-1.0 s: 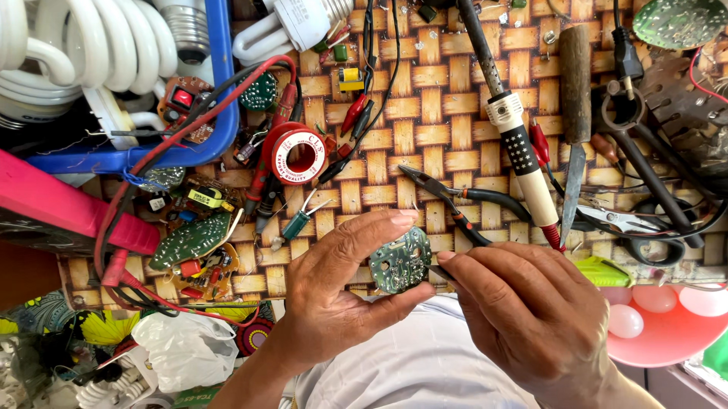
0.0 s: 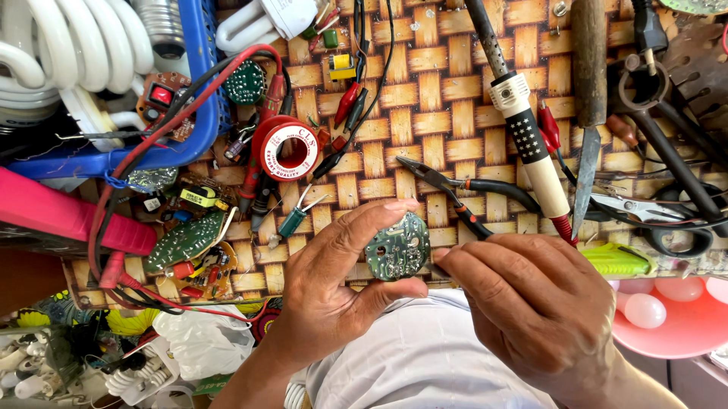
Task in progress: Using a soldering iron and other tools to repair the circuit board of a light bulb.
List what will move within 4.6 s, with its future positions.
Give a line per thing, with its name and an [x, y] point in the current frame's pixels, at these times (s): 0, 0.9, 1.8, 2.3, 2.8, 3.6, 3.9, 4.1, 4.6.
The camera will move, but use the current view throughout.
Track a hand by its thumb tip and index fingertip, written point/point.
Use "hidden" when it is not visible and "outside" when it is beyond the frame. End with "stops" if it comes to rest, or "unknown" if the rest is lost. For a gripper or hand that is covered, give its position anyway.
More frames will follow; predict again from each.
round green circuit board: [398, 247] [399, 246] [400, 246] [401, 248] [400, 251] [380, 261] stops
left hand: [424, 295]/[398, 214] [424, 293]/[401, 212] [426, 293]/[401, 215] [430, 294]/[402, 221] [431, 297]/[396, 227] [421, 268]/[377, 240] [431, 282]/[377, 242] [431, 284]/[377, 246] [434, 284]/[384, 248]
right hand: [473, 278]/[443, 257] [463, 268]/[447, 248] [470, 266]/[450, 247] [474, 269]/[451, 250] [466, 268]/[453, 250] [446, 275]/[440, 252] stops

